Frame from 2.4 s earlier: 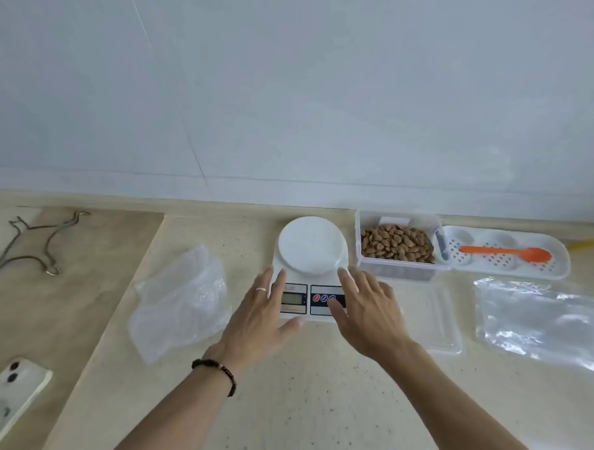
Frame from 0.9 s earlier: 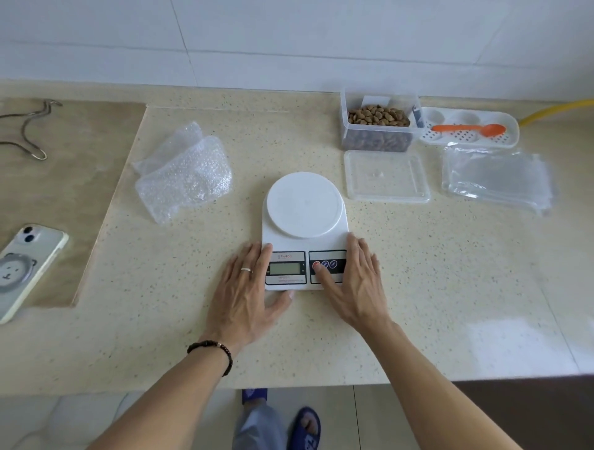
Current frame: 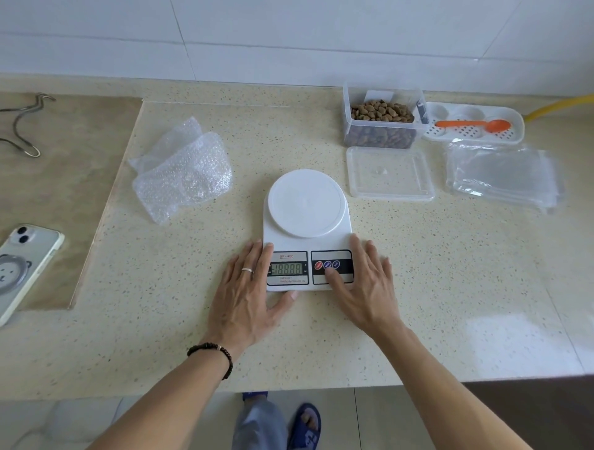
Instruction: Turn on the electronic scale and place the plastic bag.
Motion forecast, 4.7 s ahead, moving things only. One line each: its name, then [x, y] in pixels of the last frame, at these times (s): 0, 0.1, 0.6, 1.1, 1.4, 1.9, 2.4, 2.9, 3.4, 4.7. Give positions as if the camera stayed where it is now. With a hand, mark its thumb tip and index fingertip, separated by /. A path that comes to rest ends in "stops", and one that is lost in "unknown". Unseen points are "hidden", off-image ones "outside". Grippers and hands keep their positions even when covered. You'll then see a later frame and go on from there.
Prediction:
clear plastic zip bag: hidden hidden hidden hidden hidden hidden hidden hidden [521, 163] [500, 133]
left hand: [293, 288]/[266, 242] [293, 287]/[266, 242] [293, 286]/[265, 241] [293, 288]/[264, 241] [294, 287]/[264, 241] [293, 286]/[263, 240] [294, 287]/[263, 240] [315, 276]/[302, 233] [469, 193]/[446, 162] [443, 122]/[436, 109]
right hand: [330, 265]/[351, 235] [339, 271]/[355, 234] [339, 274]/[356, 236] [338, 275]/[355, 236] [338, 275]/[356, 236] [342, 284]/[340, 260] [339, 287]/[339, 262] [370, 262]/[377, 236] [520, 196]/[536, 187] [553, 138]/[552, 137]

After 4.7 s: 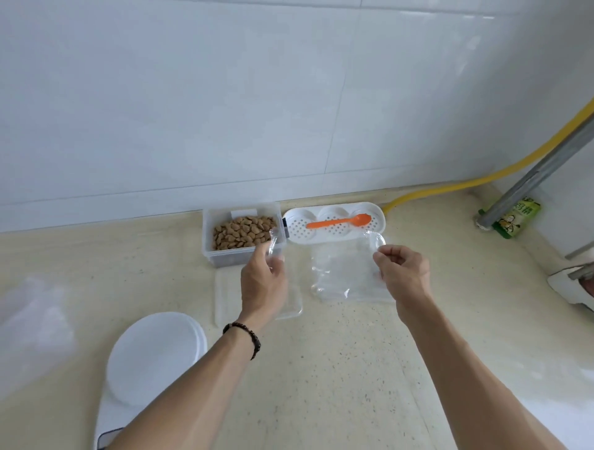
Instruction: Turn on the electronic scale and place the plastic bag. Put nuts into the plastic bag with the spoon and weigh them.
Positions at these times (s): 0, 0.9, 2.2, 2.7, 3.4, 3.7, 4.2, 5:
orange plastic spoon: [340, 222] [340, 222] [340, 222] [340, 222] [340, 222] [340, 222] [340, 222] [326, 206]
clear plastic zip bag: [325, 260] [139, 359] [141, 354] stops
left hand: [276, 255]/[273, 239] [75, 377]/[60, 355] outside/[100, 410] outside/[86, 441] outside/[70, 429] [171, 397]/[149, 334] [330, 247]/[317, 218] [312, 207]/[314, 206]
right hand: [376, 254]/[376, 252] [208, 338]/[207, 332] [199, 394]/[212, 353] outside/[187, 432] [194, 433]/[198, 393] [246, 349]/[256, 306] [341, 234]/[343, 214] [333, 211]/[331, 200]

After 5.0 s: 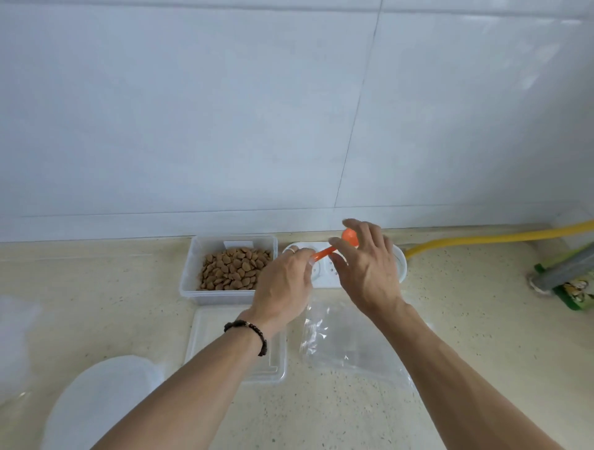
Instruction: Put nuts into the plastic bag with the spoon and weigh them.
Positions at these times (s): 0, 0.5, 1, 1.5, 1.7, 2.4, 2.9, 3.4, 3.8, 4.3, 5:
orange plastic spoon: [329, 250] [189, 319] [196, 397] [162, 388] [160, 381] [162, 360] [240, 292] [262, 262] [261, 280] [248, 252] [213, 232]
clear plastic zip bag: [88, 394] [88, 394] [89, 409] [107, 402] [102, 398] [84, 384] [123, 314] [145, 289] [156, 278] [176, 261] [190, 257]
left hand: [309, 252]/[313, 249] [157, 357]/[160, 358] [99, 417]/[110, 375] [88, 371]/[99, 383] [74, 374]/[92, 381] outside/[104, 321] [145, 354]/[132, 295] [166, 312]/[159, 259] [181, 299]/[173, 241] [208, 280]/[202, 239] [203, 273]/[193, 220]
right hand: [337, 257]/[335, 244] [179, 321]/[184, 343] [164, 406]/[181, 399] [120, 415]/[129, 403] [124, 415]/[123, 409] [110, 387]/[120, 377] [248, 315]/[235, 313] [269, 259]/[267, 254] [271, 281]/[276, 273] [267, 247]/[266, 241] [229, 228]/[222, 230]

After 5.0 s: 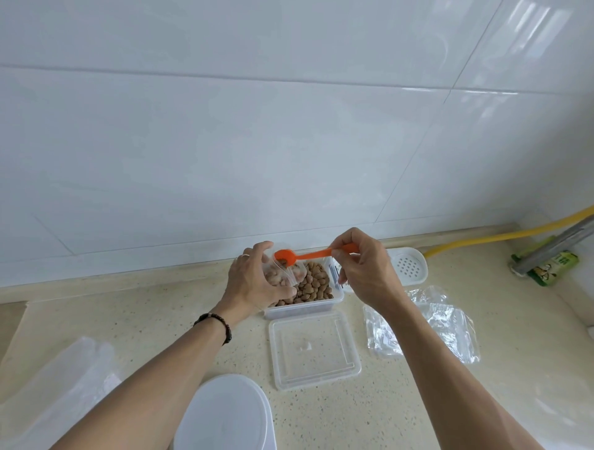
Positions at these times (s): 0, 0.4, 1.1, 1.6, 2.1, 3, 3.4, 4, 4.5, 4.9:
orange plastic spoon: [318, 254] [331, 247] [334, 287] [328, 262] [344, 252] [342, 278] [306, 264] [323, 288] [334, 281] [299, 265]
clear plastic zip bag: [269, 276] [267, 277] [253, 286] [265, 280] [265, 277] [258, 282] [264, 277] [254, 285] [255, 281] [259, 280]
left hand: [297, 290]/[272, 243] [289, 291]/[265, 246] [273, 299]/[259, 256] [289, 293]/[271, 249] [283, 288]/[262, 244] [278, 292]/[259, 250] [285, 289]/[264, 245] [269, 299]/[254, 253] [275, 293]/[255, 250] [281, 289]/[260, 243]
right hand: [336, 250]/[335, 252] [353, 248]/[352, 246] [347, 286]/[346, 282] [351, 260]/[350, 257] [364, 250]/[360, 248] [353, 282]/[354, 275] [321, 261]/[317, 266] [336, 283]/[328, 283] [350, 285]/[348, 278] [315, 262]/[310, 265]

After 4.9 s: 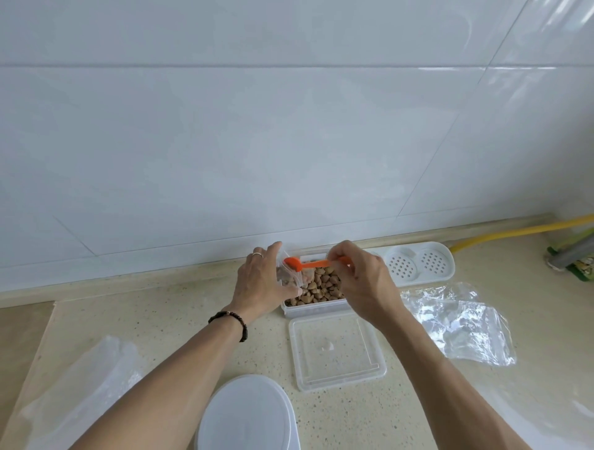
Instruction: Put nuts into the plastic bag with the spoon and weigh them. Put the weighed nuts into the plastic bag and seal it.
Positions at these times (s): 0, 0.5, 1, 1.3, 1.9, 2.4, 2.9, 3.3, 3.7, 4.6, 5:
orange plastic spoon: [320, 264] [389, 260] outside outside stops
clear plastic zip bag: [278, 278] [300, 282] [362, 397] [375, 426] [372, 419] [283, 433] [267, 434] outside outside [282, 419] [305, 396]
left hand: [301, 288]/[278, 240] [329, 299]/[294, 243] [407, 439]/[380, 343] outside/[391, 371] outside/[367, 385] [249, 426]/[239, 402] [208, 441]/[204, 403] outside outside [309, 375]/[302, 351] [307, 344]/[295, 359]
right hand: [337, 260]/[332, 263] [418, 272]/[413, 264] outside outside [429, 387]/[420, 407] [354, 423]/[350, 409] [334, 415]/[350, 385] outside/[315, 405] outside/[310, 416] [332, 437]/[340, 412] [334, 399]/[335, 408]

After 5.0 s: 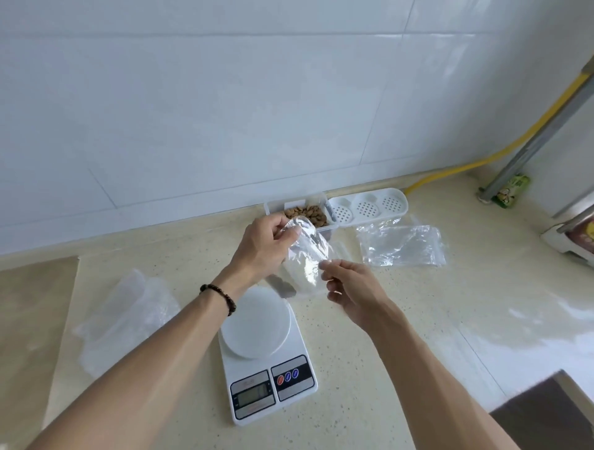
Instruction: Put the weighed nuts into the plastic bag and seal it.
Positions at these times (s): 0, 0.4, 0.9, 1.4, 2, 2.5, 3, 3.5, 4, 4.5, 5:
clear plastic zip bag: [299, 261] [299, 261] [334, 259] [407, 242] [498, 240] [495, 254] [486, 241] [496, 240] stops
clear plastic zip bag: hidden hidden hidden hidden hidden hidden hidden [417, 238] [413, 236] [415, 217] [266, 308]
left hand: [297, 226]/[289, 239] [313, 207]/[309, 224] [355, 212]/[344, 229] [418, 200]/[417, 209] [485, 206]/[488, 212] [494, 265]/[486, 249] [483, 248]/[479, 231] [447, 232]/[440, 212] [403, 248]/[405, 213] [386, 210]/[389, 205] [236, 284]/[245, 282]
right hand: [319, 266]/[320, 269] [341, 234]/[342, 249] [366, 222]/[366, 237] [449, 214]/[445, 224] [514, 254]/[517, 254] [520, 255]/[518, 247] [498, 251]/[501, 243] [462, 232]/[463, 225] [441, 231]/[440, 226] [440, 204]/[433, 203] [309, 288]/[312, 282]

